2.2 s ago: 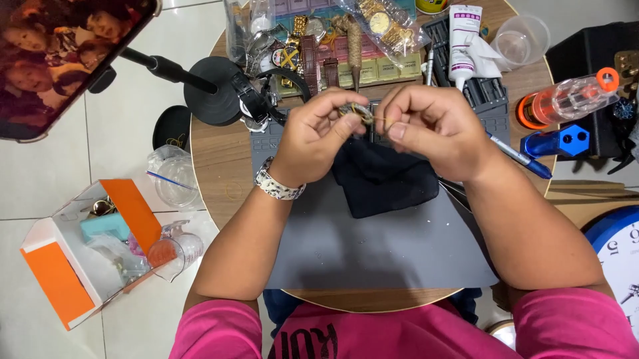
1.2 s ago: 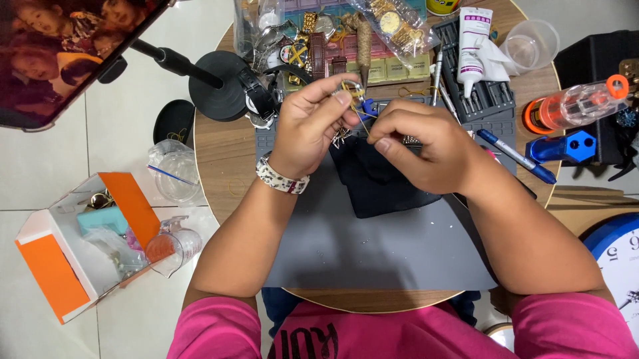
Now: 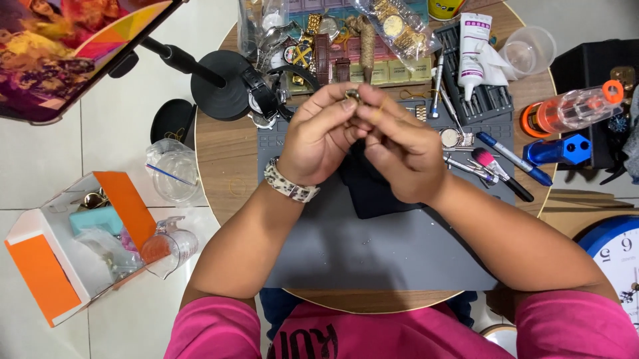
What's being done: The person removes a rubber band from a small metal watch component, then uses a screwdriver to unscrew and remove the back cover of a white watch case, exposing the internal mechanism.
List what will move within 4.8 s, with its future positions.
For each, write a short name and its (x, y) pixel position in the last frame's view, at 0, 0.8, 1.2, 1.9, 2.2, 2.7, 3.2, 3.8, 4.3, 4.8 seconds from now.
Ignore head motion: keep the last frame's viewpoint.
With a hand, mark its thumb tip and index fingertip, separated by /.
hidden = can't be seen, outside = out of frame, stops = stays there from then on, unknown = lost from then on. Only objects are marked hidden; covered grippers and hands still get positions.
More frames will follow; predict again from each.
small metal watch component: (352, 98) (358, 104) (374, 113) (376, 128) (370, 124) (375, 139) (379, 140) (363, 103) (355, 95) (356, 90)
yellow rubber band: (355, 99) (363, 99) (376, 101) (393, 125) (395, 117) (395, 132) (392, 134) (370, 119) (381, 109) (378, 87)
left hand: (350, 106)/(358, 88) (364, 114)/(366, 91) (372, 119)/(379, 95) (372, 130)/(376, 118) (366, 127)/(371, 113) (374, 141)/(379, 130) (379, 143)/(386, 130) (354, 106)/(362, 89) (345, 100)/(351, 81) (351, 97)/(351, 80)
right hand: (370, 142)/(364, 109) (367, 131)/(369, 86) (366, 137)/(382, 70) (453, 123)/(432, 126) (418, 111)/(411, 112) (420, 111)/(413, 97) (414, 128)/(386, 115) (379, 138)/(372, 148) (411, 107)/(402, 137) (384, 126)/(394, 65)

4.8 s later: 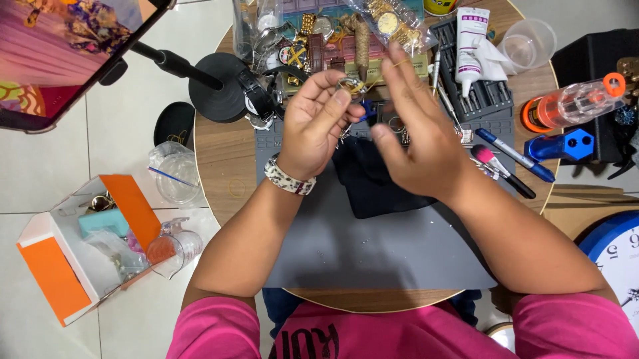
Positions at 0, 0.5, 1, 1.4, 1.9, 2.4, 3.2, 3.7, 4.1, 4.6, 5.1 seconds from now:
small metal watch component: (350, 89) (359, 100) (371, 113) (367, 106) (361, 85) (370, 102) stops
yellow rubber band: (371, 85) (370, 113) (383, 117) (382, 92) (371, 87) (369, 107) stops
left hand: (345, 96)/(345, 78) (349, 104)/(350, 90) (374, 118)/(371, 101) (369, 112)/(373, 95) (352, 98)/(356, 70) (368, 116)/(375, 84) (367, 116)/(378, 88) (368, 115)/(378, 87) (362, 115)/(377, 87) (375, 119)/(377, 88) (368, 109)/(375, 92)
right hand: (378, 124)/(385, 62) (373, 143)/(370, 138) (399, 108)/(388, 102) (405, 86)/(399, 81) (392, 106)/(393, 86) (384, 105)/(380, 102) (384, 111)/(382, 111) (386, 113)/(382, 115) (390, 102)/(386, 111) (387, 107)/(386, 111) (389, 107)/(389, 115)

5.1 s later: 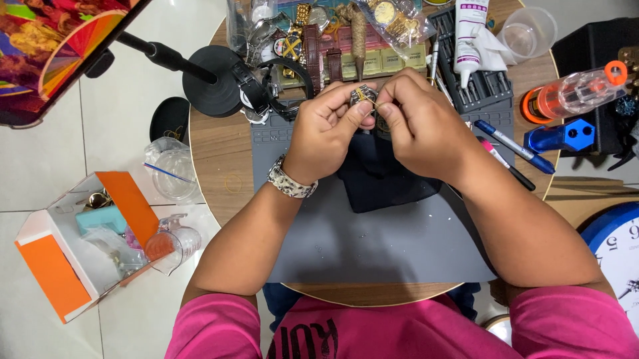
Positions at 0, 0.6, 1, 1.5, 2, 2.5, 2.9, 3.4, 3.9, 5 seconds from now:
small metal watch component: (362, 97) (358, 96) (363, 100) (370, 110) (372, 126) (369, 125) (359, 131) (360, 141) (355, 124) (343, 82)
yellow rubber band: (366, 98) (361, 99) (370, 102) (374, 107) (391, 115) (377, 121) (382, 123) (371, 134) (368, 128) (356, 99)
left hand: (364, 101)/(371, 84) (359, 96)/(369, 80) (364, 102)/(375, 89) (376, 119)/(381, 111) (376, 132)/(376, 137) (372, 133)/(370, 136) (364, 138)/(370, 138) (363, 147)/(361, 152) (359, 132)/(363, 134) (341, 89)/(354, 82)
right hand: (385, 99)/(385, 108) (360, 124)/(374, 122) (375, 121)/(393, 121) (386, 99)/(400, 103) (394, 110)/(407, 105) (411, 107)/(377, 111) (401, 112)/(377, 112) (416, 127)/(379, 138) (399, 131)/(386, 140) (366, 112)/(372, 105)

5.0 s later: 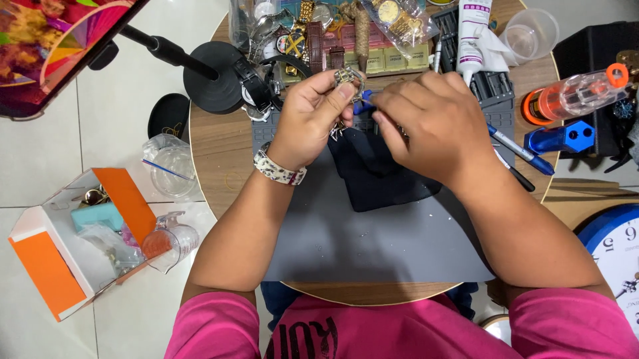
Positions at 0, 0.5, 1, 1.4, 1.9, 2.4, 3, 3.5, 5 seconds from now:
small metal watch component: (348, 81) (351, 83) (349, 81) (361, 92) (344, 80) (366, 128) (376, 133) (365, 125) (365, 125)
yellow rubber band: (361, 98) (368, 95) (362, 107) (377, 96) (426, 65) (403, 77) (394, 109) (390, 116) (390, 116)
white watch case: (256, 111) (256, 111) (256, 111) (256, 111) (256, 111) (256, 111) (256, 111) hidden (350, 120)
left hand: (347, 87)/(359, 81) (354, 90)/(363, 81) (351, 90)/(359, 86) (366, 99)/(371, 93) (350, 89)/(353, 76) (375, 131)/(379, 108) (375, 148)/(381, 125) (275, 145)/(264, 151) (348, 132)/(343, 100)
right hand: (372, 110)/(378, 104) (379, 111)/(380, 107) (369, 125)/(377, 127) (379, 112)/(384, 56) (430, 71)/(431, 85) (400, 84)/(401, 84) (399, 103)/(401, 107) (409, 107)/(381, 88) (431, 80)/(417, 68)

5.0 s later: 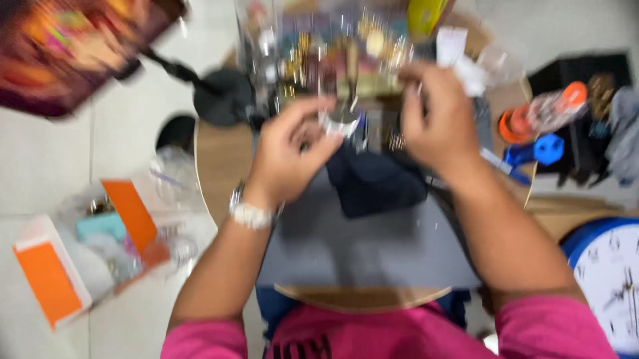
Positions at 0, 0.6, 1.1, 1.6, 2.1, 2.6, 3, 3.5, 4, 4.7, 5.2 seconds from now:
white watch case: (339, 125) (345, 124) (362, 150) (367, 161) (356, 126) (355, 113) (333, 97) (324, 89) (328, 91) (334, 106) (315, 88)
left hand: (338, 135)/(332, 105) (347, 126)/(361, 118) (360, 158)/(374, 154) (364, 165)/(377, 161) (353, 129)/(367, 114) (345, 117)/(350, 94) (319, 99)/(327, 74) (309, 96)/(316, 70) (315, 103)/(318, 71) (328, 105)/(331, 81) (307, 97)/(301, 76)
right hand: (413, 88)/(401, 77) (385, 67)/(376, 65) (335, 61)/(352, 75) (314, 54)/(313, 30) (425, 44)/(436, 29) (460, 134)/(462, 132) (411, 100)/(410, 95) (405, 107)/(401, 101) (397, 105)/(399, 101) (434, 115)/(441, 115) (413, 154)/(398, 143)

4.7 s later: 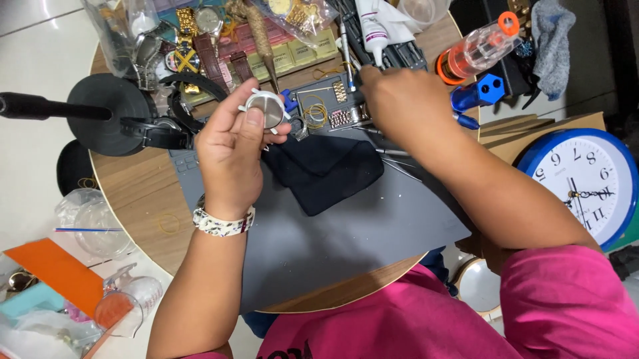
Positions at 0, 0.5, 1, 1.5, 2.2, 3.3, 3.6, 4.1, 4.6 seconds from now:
white watch case: (264, 110) (234, 97) (296, 124) (350, 179) (258, 127) (243, 119) (276, 131) (292, 141) (258, 145)
small metal screwdriver: (394, 153) (394, 153) (394, 153) (417, 143) (355, 112) (293, 122) (329, 110) (340, 117) (344, 122)
left hand: (257, 111)/(252, 82) (227, 111)/(213, 85) (287, 130)/(284, 105) (342, 178)/(362, 168) (251, 128)/(263, 101) (225, 111)/(242, 84) (272, 138)/(276, 114) (285, 154)/(287, 127) (271, 147)/(268, 129)
right hand: (374, 89)/(382, 87) (365, 139)/(346, 130) (428, 165)/(421, 150) (436, 155)/(434, 152) (357, 159)/(331, 124) (306, 139)/(282, 114) (308, 127)/(300, 106) (312, 136)/(311, 120) (339, 137)/(336, 106)

